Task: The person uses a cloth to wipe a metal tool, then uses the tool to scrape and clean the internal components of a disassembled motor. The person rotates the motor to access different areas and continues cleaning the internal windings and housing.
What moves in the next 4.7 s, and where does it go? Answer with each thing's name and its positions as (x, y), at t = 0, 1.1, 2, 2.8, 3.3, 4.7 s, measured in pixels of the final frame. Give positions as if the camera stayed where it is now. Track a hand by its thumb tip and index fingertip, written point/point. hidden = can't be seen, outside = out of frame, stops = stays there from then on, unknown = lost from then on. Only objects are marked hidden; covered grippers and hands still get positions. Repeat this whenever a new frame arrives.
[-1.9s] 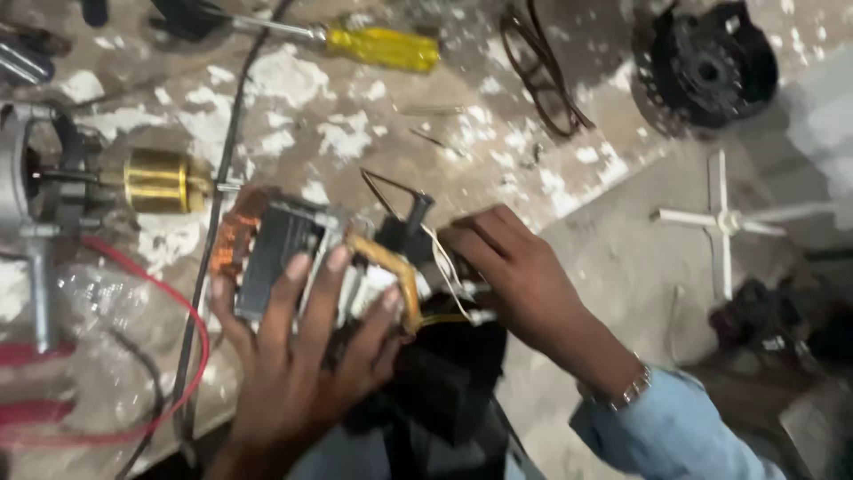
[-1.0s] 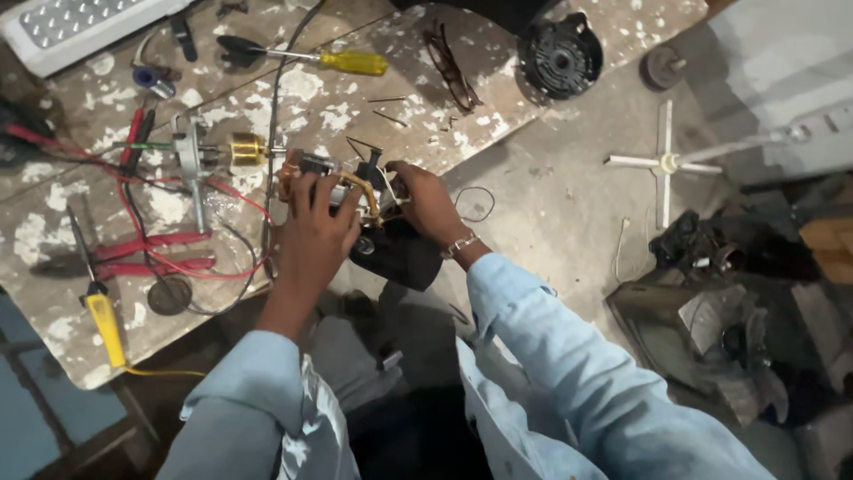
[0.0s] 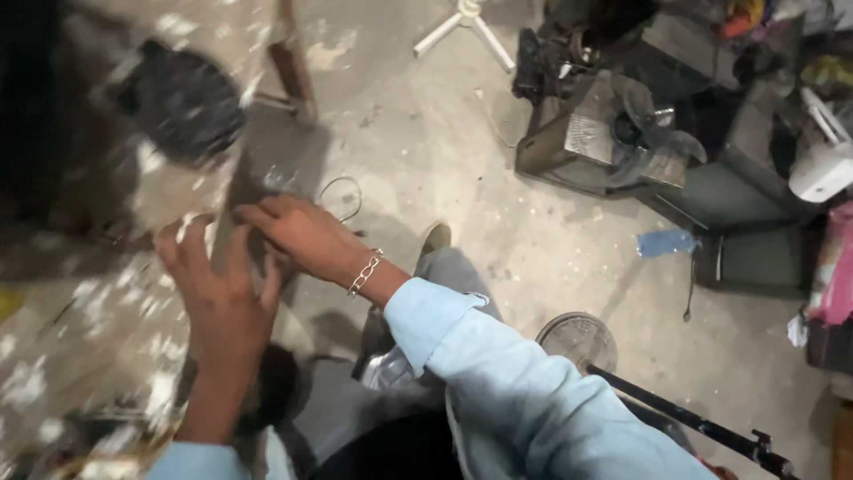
left hand: (275, 268)/(243, 228) (624, 62)/(662, 10) (683, 310)/(714, 325) (754, 385)/(775, 405) (767, 433)/(772, 449) outside
right hand: (271, 242)/(241, 207) (694, 170)/(756, 149) (679, 406)/(721, 451) (788, 461)/outside outside outside

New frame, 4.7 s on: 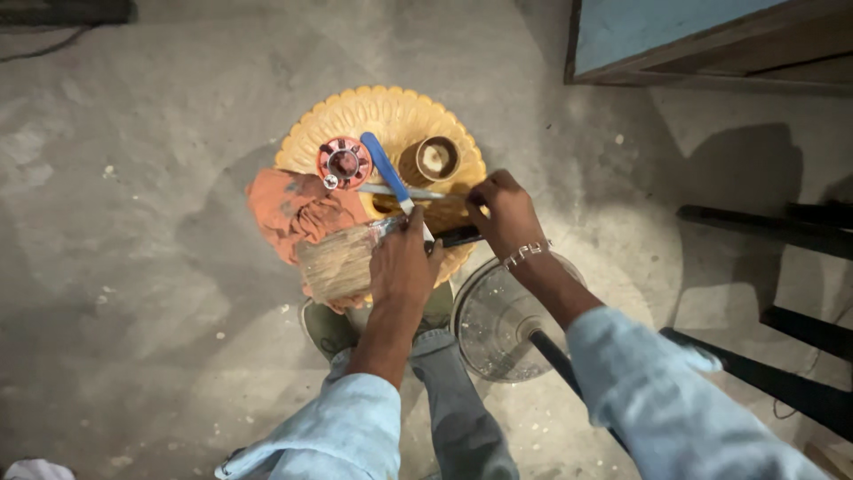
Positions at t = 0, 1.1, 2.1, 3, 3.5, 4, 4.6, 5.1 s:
orange cloth: (300, 213) (313, 207) (373, 355) outside outside outside outside outside
slim grey brush-like tool: (420, 193) (436, 183) (427, 273) outside hidden hidden outside outside
left hand: (446, 236)/(420, 193) (293, 208)/(273, 208) (341, 324)/(333, 293) outside/(551, 428) outside outside outside outside
right hand: (467, 205)/(469, 193) (448, 249)/(443, 235) (317, 331)/(306, 316) outside/(543, 430) outside unknown

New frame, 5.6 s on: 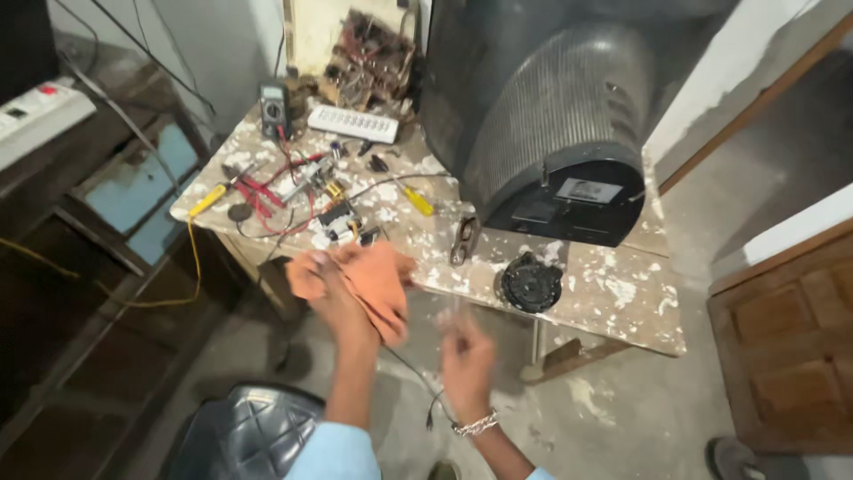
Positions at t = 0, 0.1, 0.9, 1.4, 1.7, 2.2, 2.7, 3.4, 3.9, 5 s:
orange cloth: (363, 280) (358, 270) (297, 240) (347, 267) (409, 249) (439, 178) (439, 177) (422, 177) (424, 188) (424, 188)
slim grey brush-like tool: (456, 304) (473, 262) (466, 225) (414, 257) (444, 245) (437, 185) (421, 183) (416, 186) (379, 233) hidden
motor stator assembly with copper windings: (341, 223) (341, 223) (341, 223) (341, 223) (341, 223) (350, 237) (340, 239) (347, 254) (340, 259) hidden
left hand: (320, 261)/(333, 255) (318, 256)/(341, 249) (252, 222)/(293, 209) (315, 245)/(337, 240) (399, 249)/(410, 249) (352, 212)/(356, 212) (314, 248)/(312, 249) (340, 237)/(334, 229) (301, 289)/(304, 275) (322, 340)/(322, 331)
right hand: (456, 324)/(453, 306) (451, 312)/(440, 300) (449, 272)/(460, 247) (406, 284)/(415, 264) (416, 265)/(429, 243) (430, 200)/(444, 182) (424, 201)/(439, 178) (412, 204)/(433, 187) (361, 241)/(379, 245) (350, 276)/(353, 274)

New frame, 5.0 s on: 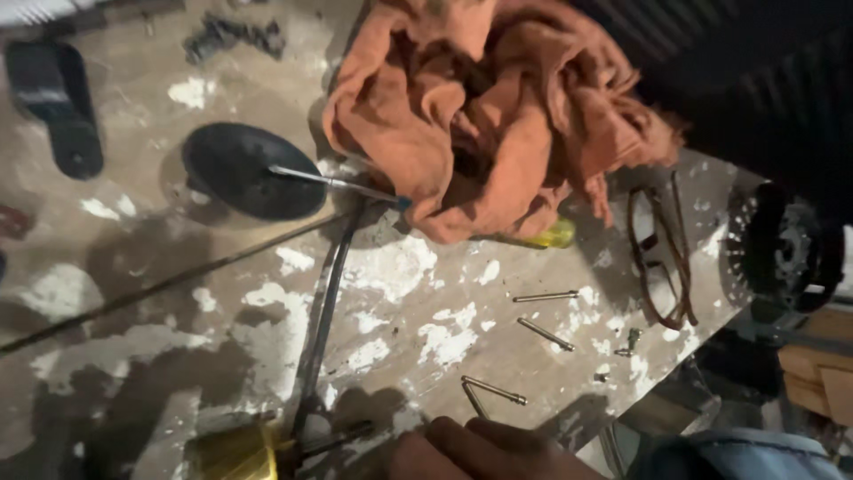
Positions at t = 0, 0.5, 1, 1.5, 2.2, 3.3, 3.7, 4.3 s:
slim grey brush-like tool: hidden outside outside outside outside outside outside (425, 422)
motor stator assembly with copper windings: hidden hidden outside outside (426, 463) (389, 441) (397, 425) (394, 412)
left hand: (295, 379)/(280, 365) (279, 416)/(263, 399) (289, 402)/(271, 380) outside (431, 454)/(296, 456) (418, 458)/(315, 397) (425, 442)/(299, 384) (413, 424)/(301, 384)
right hand: (426, 471)/(410, 442) outside outside/(346, 402) (461, 468)/(488, 419) outside outside outside (458, 449)/(445, 436)

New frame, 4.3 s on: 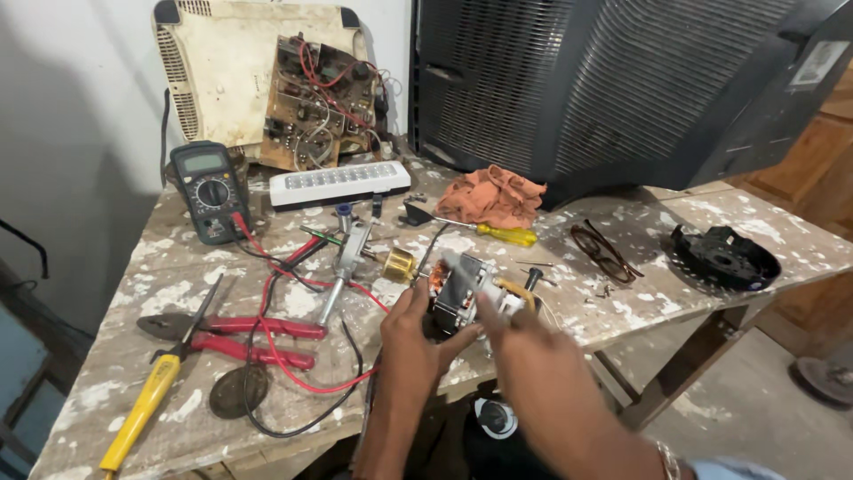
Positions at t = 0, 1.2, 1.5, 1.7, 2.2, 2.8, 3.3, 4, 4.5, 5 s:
slim grey brush-like tool: (477, 291) (485, 298) (470, 328) (483, 274) (482, 279) (453, 321) (476, 274) (496, 319) (502, 334) (486, 302)
right hand: (511, 358)/(487, 296) (529, 381)/(505, 319) (522, 396)/(487, 319) (523, 360)/(497, 295) (522, 370)/(501, 308) (509, 390)/(473, 324) (518, 360)/(489, 297) (540, 409)/(513, 337) (525, 404)/(506, 333) (520, 414)/(508, 344)

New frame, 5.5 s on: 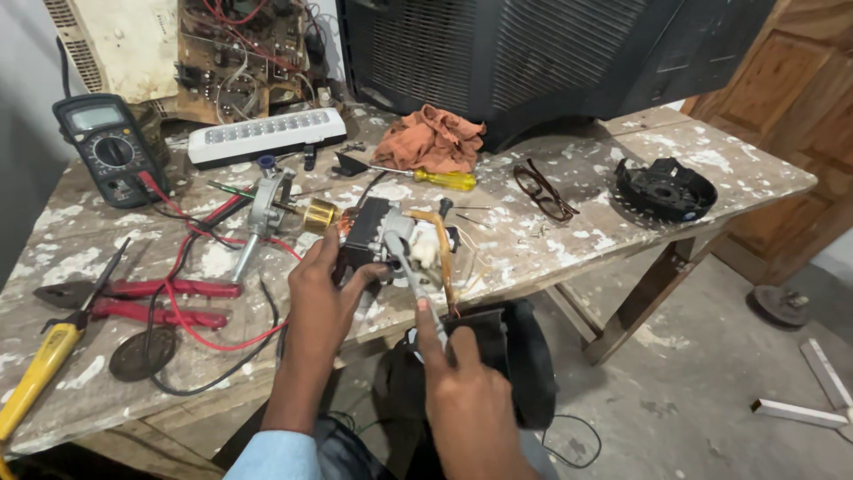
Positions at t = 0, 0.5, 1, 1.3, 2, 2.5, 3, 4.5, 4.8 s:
slim grey brush-like tool: (411, 277) (400, 278) (388, 296) (389, 272) (391, 301) (413, 321) (429, 292) (436, 335) (420, 332)
right hand: (445, 371)/(427, 310) (406, 394)/(407, 322) (399, 408)/(398, 333) (388, 389)/(402, 317) (384, 395)/(400, 327) (428, 413)/(441, 347) (430, 413)/(445, 345) (418, 431)/(440, 372) (414, 427)/(429, 368)

